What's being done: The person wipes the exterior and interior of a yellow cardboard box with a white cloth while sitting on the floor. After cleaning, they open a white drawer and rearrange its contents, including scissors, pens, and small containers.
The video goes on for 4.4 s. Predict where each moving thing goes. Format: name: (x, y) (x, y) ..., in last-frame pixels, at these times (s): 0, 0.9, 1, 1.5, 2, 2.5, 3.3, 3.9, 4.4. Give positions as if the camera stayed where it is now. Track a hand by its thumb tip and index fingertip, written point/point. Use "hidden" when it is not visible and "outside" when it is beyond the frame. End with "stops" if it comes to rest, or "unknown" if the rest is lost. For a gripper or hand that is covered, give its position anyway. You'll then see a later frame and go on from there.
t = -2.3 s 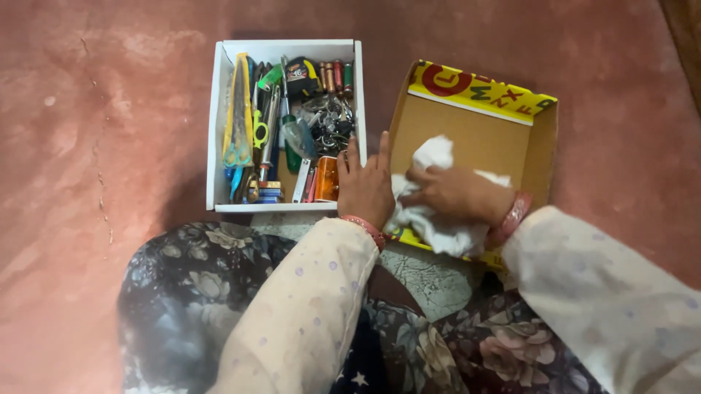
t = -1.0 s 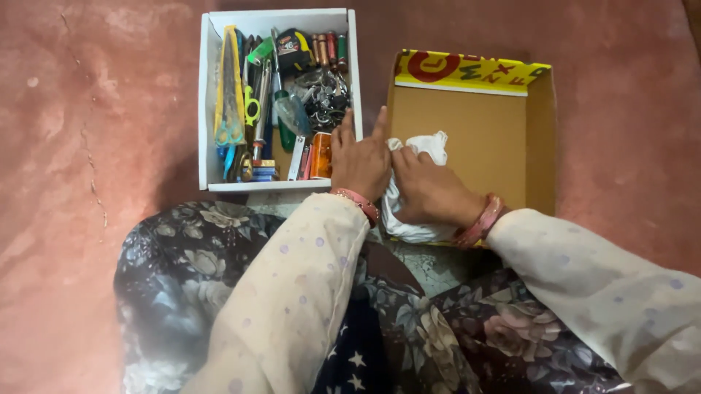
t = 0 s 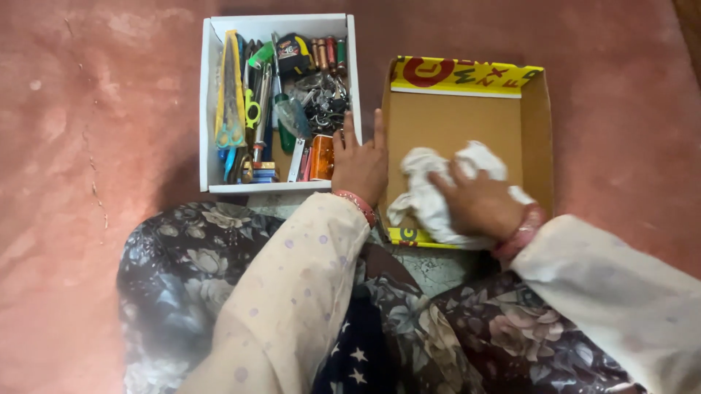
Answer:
white cloth: (444, 195) (426, 204) (443, 204) (499, 92) (480, 165) (495, 161) (480, 186) (502, 119) (442, 170)
right hand: (459, 217)/(436, 174) (433, 226)/(408, 185) (456, 215)/(431, 186) (509, 110)/(492, 79) (495, 175)/(500, 157) (502, 170)/(501, 148) (500, 205)/(481, 173) (510, 131)/(499, 109) (419, 195)/(424, 174)

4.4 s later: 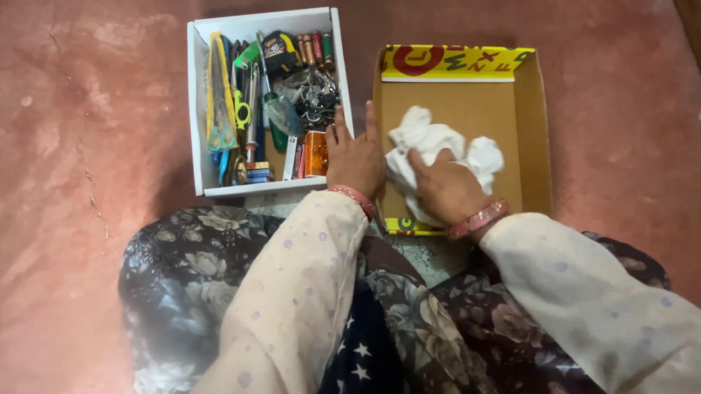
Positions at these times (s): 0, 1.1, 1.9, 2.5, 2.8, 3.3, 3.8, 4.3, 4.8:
white cloth: (436, 159) (513, 116) (507, 69) (482, 195) (448, 148) (419, 148) (467, 109) (415, 129) (453, 115)
left hand: (373, 150)/(366, 99) (381, 164)/(370, 98) (383, 160)/(370, 97) (381, 160)/(368, 96) (382, 154)/(370, 95) stops
right hand: (414, 185)/(418, 164) (503, 156)/(490, 133) (533, 76)/(514, 58) (510, 214)/(483, 196) (471, 154)/(458, 125) (417, 156)/(404, 110) (467, 95)/(508, 70) (427, 122)/(424, 93) (467, 99)/(486, 81)

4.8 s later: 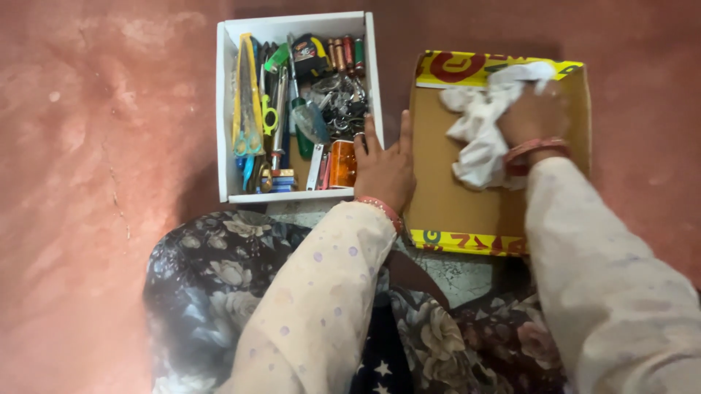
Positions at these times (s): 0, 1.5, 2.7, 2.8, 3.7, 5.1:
white cloth: (487, 123) (479, 82) (526, 75) (530, 82) (502, 120) (489, 185)
right hand: (504, 106)/(526, 87) (509, 65)/(506, 38) (527, 81)/(545, 62) (537, 79)/(566, 63) (496, 132)/(521, 101) (494, 204)/(489, 170)

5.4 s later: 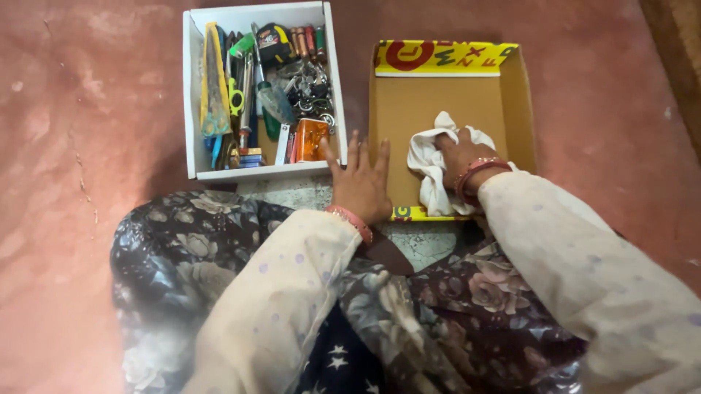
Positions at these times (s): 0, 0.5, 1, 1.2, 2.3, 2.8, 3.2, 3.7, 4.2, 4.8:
yellow cardboard box with alphabet print: (451, 129) (451, 129) (447, 130) (450, 132) (453, 127) (466, 85) (471, 11) (466, 23) (486, 44) (480, 21)
white cloth: (441, 164) (440, 166) (393, 160) (404, 155) (405, 179) (393, 112) (471, 71) (496, 99) (595, 96) (446, 49)
left hand: (382, 195)/(382, 138) (386, 214)/(369, 150) (380, 206)/(365, 161) (381, 206)/(364, 164) (380, 197)/(363, 170) (383, 159)/(371, 140) (437, 104)/(446, 82) (381, 115)/(393, 122) (383, 90)/(402, 83) (384, 76)/(401, 56)
right hand: (444, 173)/(440, 142) (438, 170)/(439, 140) (388, 182)/(376, 141) (411, 166)/(405, 130) (412, 182)/(391, 155) (376, 122)/(403, 69) (471, 50)/(472, 16) (523, 57)/(506, 26) (641, 41)/(683, 14) (413, 76)/(446, 35)

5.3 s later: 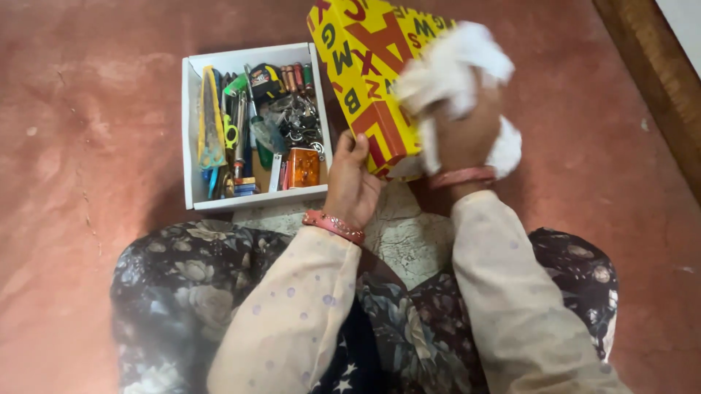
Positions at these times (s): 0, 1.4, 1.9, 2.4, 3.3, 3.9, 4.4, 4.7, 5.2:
yellow cardboard box with alphabet print: (389, 77) (403, 69) (462, 105) (427, 90) (438, 138) (470, 126) (417, 135) (425, 135) (415, 76)
white cloth: (455, 88) (351, 142) outside (492, 26) (489, 55) (547, 98) (434, 55) (426, 68) (668, 57)
left hand: (358, 132)/(370, 124) (317, 137)/(308, 113) (389, 106)/(406, 102) (325, 125)/(336, 139) (348, 118)/(363, 143) (358, 118)/(363, 147) (351, 87)/(364, 111) (329, 59)/(365, 100) (257, 76)/(288, 48)
right hand: (441, 102)/(468, 68) (320, 196)/(300, 181) (392, 24)/(392, 36) unknown

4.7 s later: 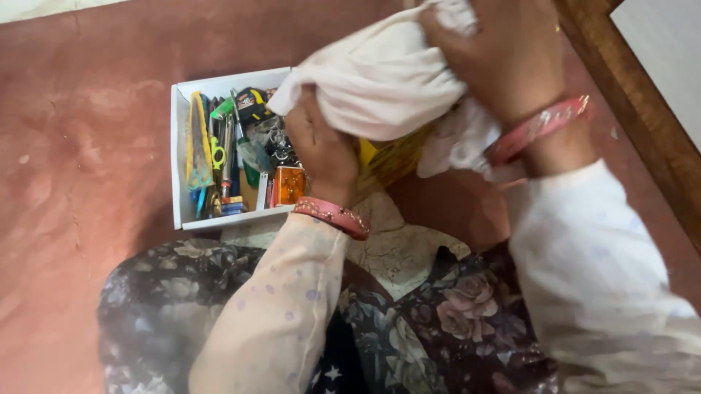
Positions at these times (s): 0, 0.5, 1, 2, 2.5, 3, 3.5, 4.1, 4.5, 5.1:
yellow cardboard box with alphabet print: (400, 148) (388, 95) (347, 137) (381, 132) (353, 132) (363, 68) (407, 110) (391, 115) (396, 132) (396, 132)
white cloth: (394, 88) (631, 64) (419, 92) (317, 136) (405, 111) (496, 121) (624, 45) (363, 153) (401, 124) (368, 131)
left hand: (307, 85)/(343, 119) (244, 103)/(272, 77) (269, 171)/(282, 154) (287, 157)/(291, 153) (292, 158)/(293, 163) (326, 122)/(304, 109) (386, 194)/(397, 177) (361, 200)/(349, 195) (358, 207)/(351, 201) (328, 173)/(322, 140)
right hand: (435, 25)/(447, 4) (667, 10)/(675, 23) outside (307, 154)/(306, 117) (416, 101)/(414, 71) (559, 85)/(571, 81) outside (382, 179)/(364, 138) (391, 149)/(392, 114) (366, 153)/(368, 119)

